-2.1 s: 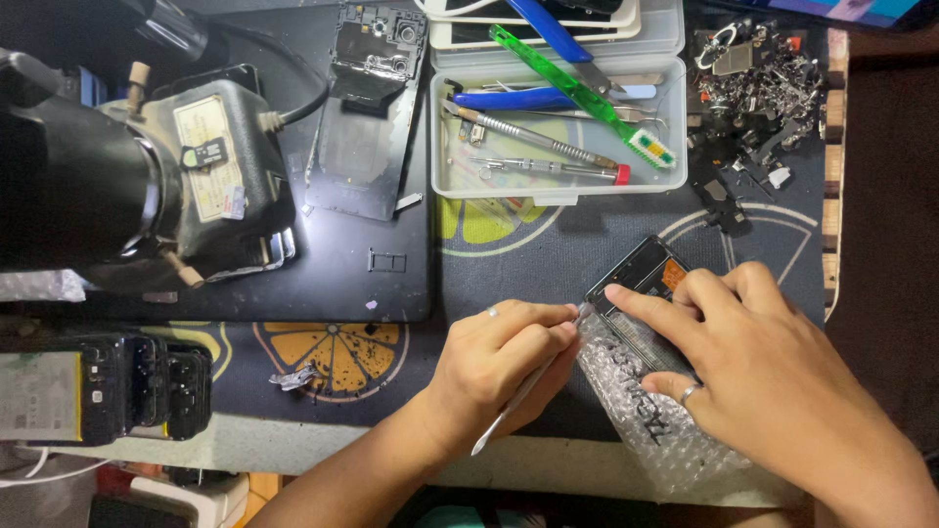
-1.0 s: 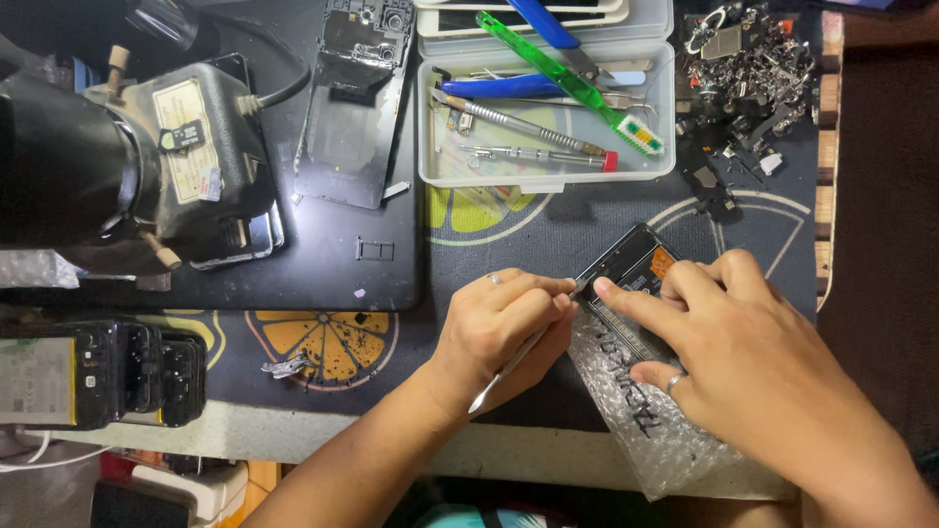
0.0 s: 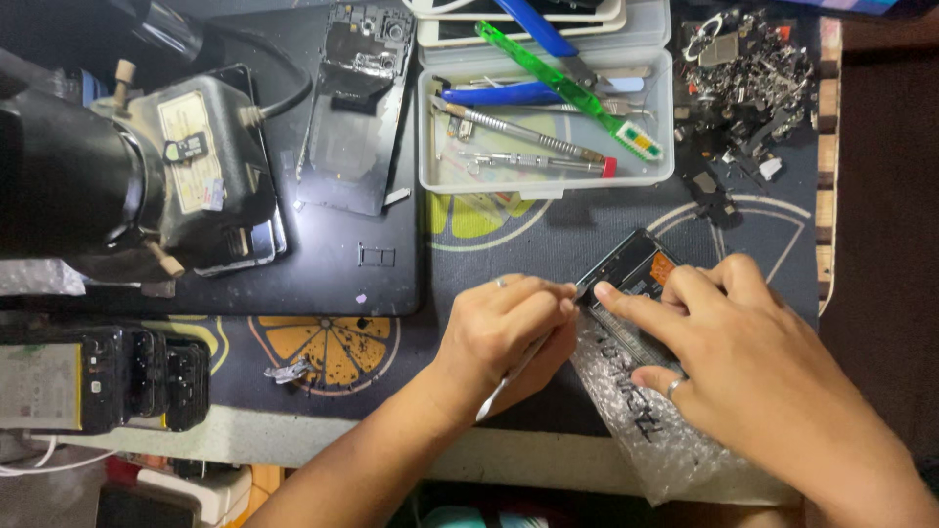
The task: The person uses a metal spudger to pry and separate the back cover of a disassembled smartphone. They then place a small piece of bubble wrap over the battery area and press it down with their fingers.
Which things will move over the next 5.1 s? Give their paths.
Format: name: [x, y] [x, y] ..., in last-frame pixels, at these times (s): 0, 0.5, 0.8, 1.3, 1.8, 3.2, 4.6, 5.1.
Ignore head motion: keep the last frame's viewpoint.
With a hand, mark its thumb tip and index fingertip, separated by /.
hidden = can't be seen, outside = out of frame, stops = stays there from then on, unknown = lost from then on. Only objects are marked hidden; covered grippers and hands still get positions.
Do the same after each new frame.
metal spudger: [525, 356] [525, 358] [526, 357] [523, 364] [532, 357] [540, 338] [584, 297] [591, 289]
left hand: [569, 314]/[559, 318] [572, 310]/[555, 319] [572, 315]/[556, 324] [572, 315]/[559, 321] [576, 310]/[557, 322] [584, 296]/[581, 302] [627, 273]/[619, 274] [637, 261]/[626, 264]
right hand: [634, 384]/[605, 298] [629, 383]/[601, 291] [631, 382]/[603, 293] [633, 381]/[600, 292] [632, 380]/[602, 290] [640, 381]/[609, 297] [650, 375]/[627, 312] [652, 372]/[625, 305]

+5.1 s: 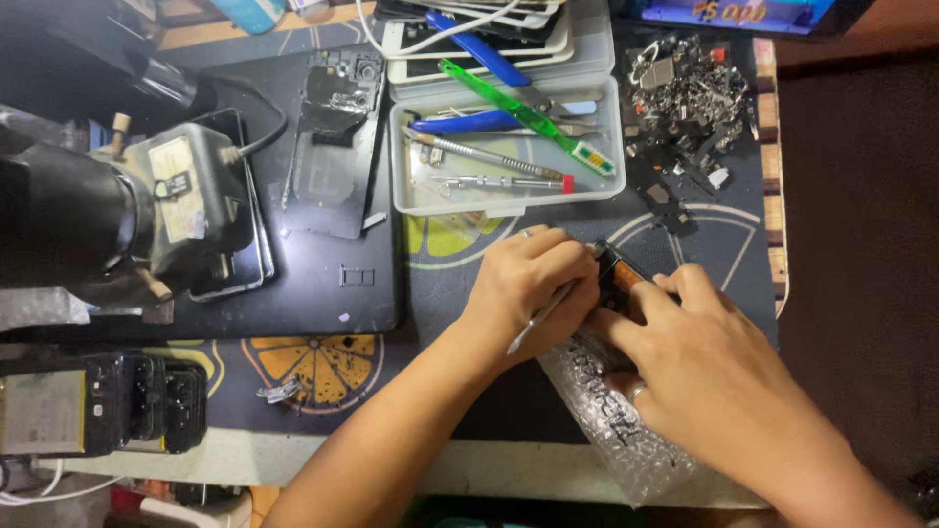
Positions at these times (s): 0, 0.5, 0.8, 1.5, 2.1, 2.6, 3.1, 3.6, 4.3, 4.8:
metal spudger: [552, 302] [556, 306] [555, 312] [530, 326] [555, 301] [533, 310] [494, 352] [484, 380] [490, 374] [450, 351]
disassembled smartphone with orange battery tab: [624, 305] [624, 305] [624, 305] [624, 305] [624, 305] [624, 305] [648, 313] [635, 322] stops
bubble wrap piece with black writing: [615, 415] [615, 415] [615, 415] [615, 415] [615, 415] [615, 415] [658, 386] [670, 378] stops
left hand: [593, 274]/[581, 277] [593, 285]/[581, 286] [590, 285]/[584, 283] [574, 293]/[567, 291] [596, 274]/[584, 275] [580, 287]/[567, 287] [524, 318]/[514, 324] [514, 328]/[496, 344] [519, 325]/[502, 338] [502, 321]/[484, 323]
right hand: [621, 380]/[593, 317] [633, 383]/[601, 319] [639, 382]/[597, 318] [631, 387]/[599, 333] [624, 385]/[595, 320] [649, 380]/[601, 320] [654, 374]/[567, 349] [571, 382]/[546, 312] [577, 378]/[547, 315] [566, 381]/[555, 309]

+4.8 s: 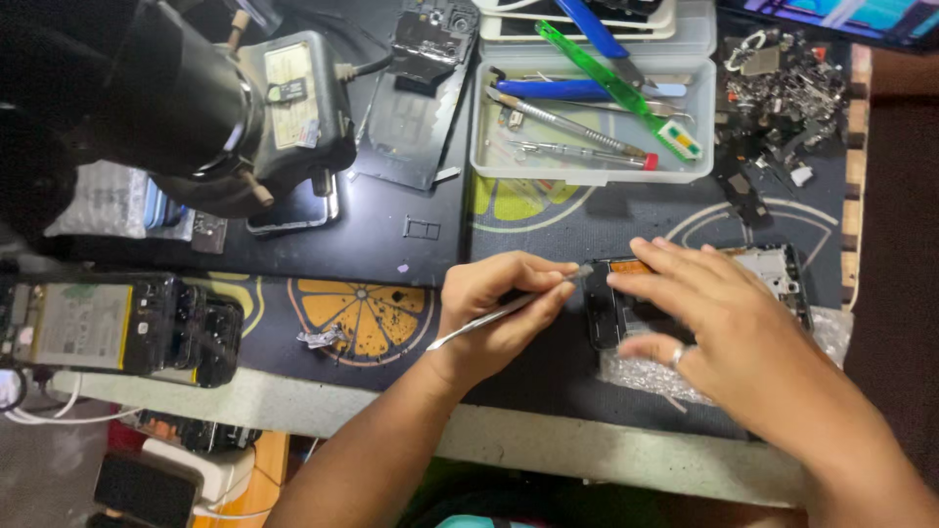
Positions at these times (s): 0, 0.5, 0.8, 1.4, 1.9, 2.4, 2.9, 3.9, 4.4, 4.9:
metal spudger: [511, 307] [510, 314] [507, 319] [503, 321] [531, 319] [537, 339] [552, 337] [549, 306] [604, 296] [639, 279]
left hand: [568, 281]/[549, 281] [574, 292]/[551, 281] [572, 290]/[545, 282] [562, 281]/[540, 279] [577, 291]/[560, 292] [581, 294]/[562, 309] [587, 291]/[574, 301] [594, 282]/[579, 286] [648, 285]/[637, 280] [684, 276]/[672, 271]
right hand: [623, 350]/[619, 276] [603, 262]/[609, 250] [611, 246]/[621, 243] [580, 387]/[591, 289] [622, 359]/[600, 285] [639, 340]/[602, 284] [654, 338]/[597, 287] [654, 347]/[600, 303] [622, 370]/[616, 295] [625, 370]/[619, 298]

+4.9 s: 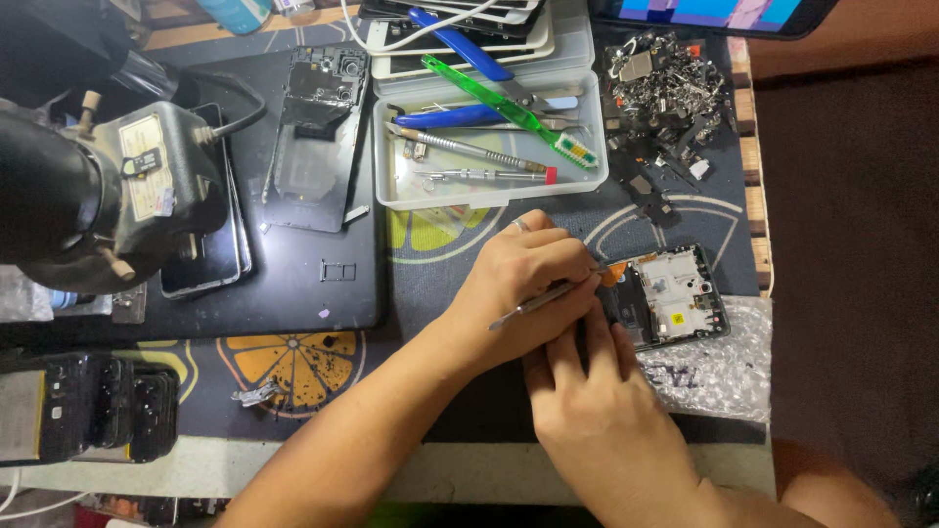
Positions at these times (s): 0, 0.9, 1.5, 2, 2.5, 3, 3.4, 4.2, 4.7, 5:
metal spudger: [547, 296] [556, 279] [536, 274] [528, 277] [466, 253] [420, 287] [469, 265] [504, 333] [560, 303] [516, 311]
disassembled smartphone with orange battery tab: [629, 304] [629, 304] [629, 304] [629, 304] [629, 304] [629, 304] [629, 304] [700, 314] [711, 310] [711, 314]
bubble wrap piece with black writing: [682, 367] [682, 367] [682, 367] [682, 367] [682, 367] [682, 367] [682, 367] [691, 356] [708, 359] [703, 357]
left hand: [590, 289]/[575, 286] [597, 282]/[581, 276] [584, 277]/[570, 274] [575, 281]/[559, 276] [540, 238]/[525, 233] [474, 240]/[464, 243] [476, 248]/[476, 245] [560, 315]/[527, 296] [572, 316]/[580, 279] [522, 319]/[517, 310]
right hand: [551, 387]/[537, 316] [550, 387]/[531, 314] [548, 382]/[536, 308] [548, 384]/[534, 310] [573, 353]/[540, 306] [648, 264]/[651, 242] [665, 232]/[668, 224] [633, 354]/[670, 256] [656, 364]/[687, 250] [656, 363]/[688, 250]

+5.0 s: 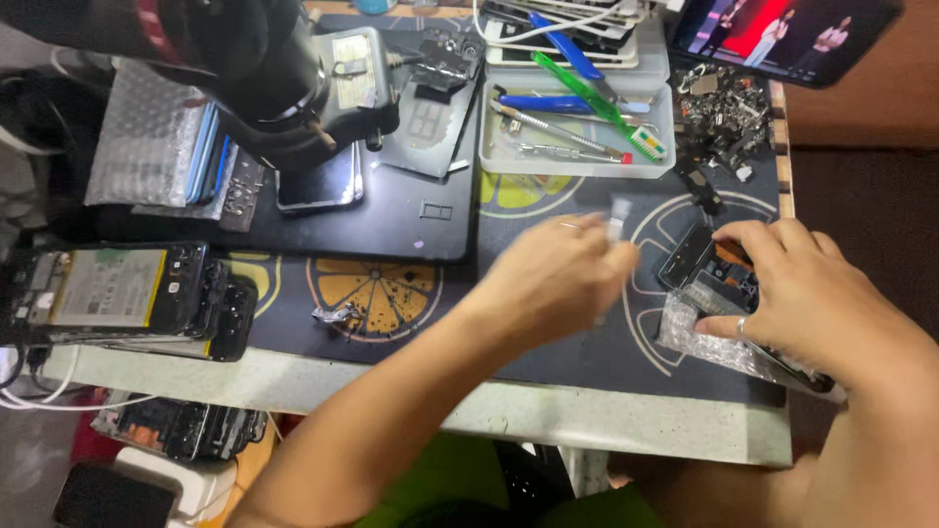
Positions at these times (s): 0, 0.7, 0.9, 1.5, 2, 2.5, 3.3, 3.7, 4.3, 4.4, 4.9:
metal spudger: [610, 257] [575, 285] [497, 334] [523, 331] [473, 410] [469, 424] [525, 286] [550, 226] [554, 196] stops
disassembled smartphone with orange battery tab: [745, 299] [748, 297] [740, 298] [738, 299] [719, 290] [678, 287] [647, 275] [644, 270] [643, 265] [651, 261] [672, 272]
bubble wrap piece with black writing: [734, 345] [735, 343] [727, 339] [727, 342] [714, 341] [688, 340] [661, 338] [669, 326] [670, 296] [672, 303] [647, 249]
left hand: [617, 262]/[610, 258] [614, 280]/[591, 241] [522, 311]/[505, 326] [551, 318]/[534, 327] [507, 382]/[490, 373] [483, 401]/[486, 378] [467, 341]/[483, 331] [543, 220]/[555, 205] [595, 311]/[601, 295] [603, 325]/[609, 301] [570, 283]/[565, 266]
right hand: [703, 335]/[728, 243] [701, 324]/[731, 230] [705, 323]/[733, 233] [703, 327]/[732, 241] [686, 324]/[708, 236] [638, 319]/[644, 238] [635, 326]/[649, 219] [639, 316]/[652, 235] [644, 311]/[667, 226] [650, 304]/[674, 222] [677, 315]/[687, 234]

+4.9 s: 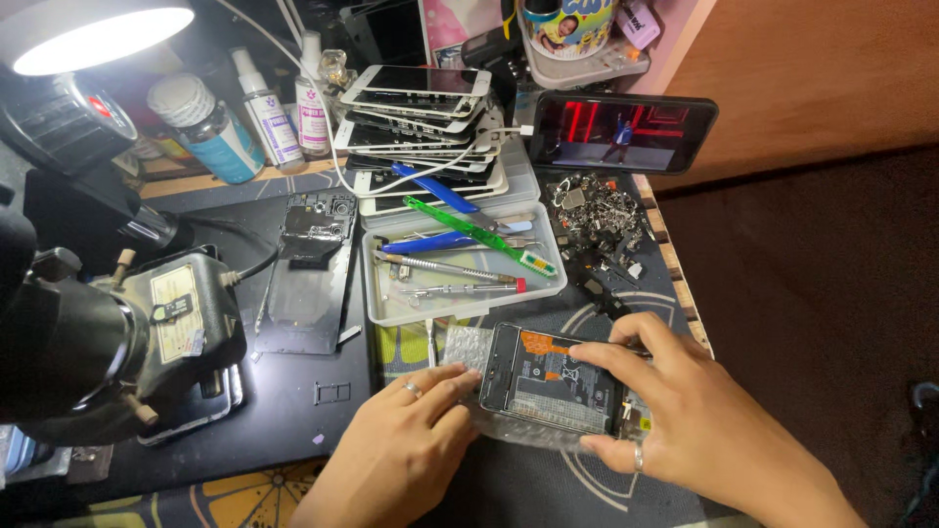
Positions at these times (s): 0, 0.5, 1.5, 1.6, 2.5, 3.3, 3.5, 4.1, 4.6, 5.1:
disassembled smartphone with orange battery tab: [577, 389] [563, 386] [552, 380] [553, 378] [560, 386] [560, 393] [563, 413] [534, 373] [537, 369] [529, 373]
left hand: [473, 436]/[463, 419] [463, 437]/[454, 432] [470, 422]/[455, 427] [468, 420]/[454, 421] [465, 414]/[455, 413] [468, 424]/[476, 395] [469, 434]/[465, 410] [448, 380]/[450, 356] [440, 356]/[450, 350] [436, 354]/[448, 342]
right hand: [589, 447]/[579, 355] [570, 445]/[548, 343] [562, 437]/[573, 352] [566, 435]/[577, 353] [577, 443]/[577, 369] [583, 454]/[579, 373] [599, 462]/[576, 394] [613, 354]/[596, 358] [604, 339]/[592, 346] [603, 345]/[598, 329]

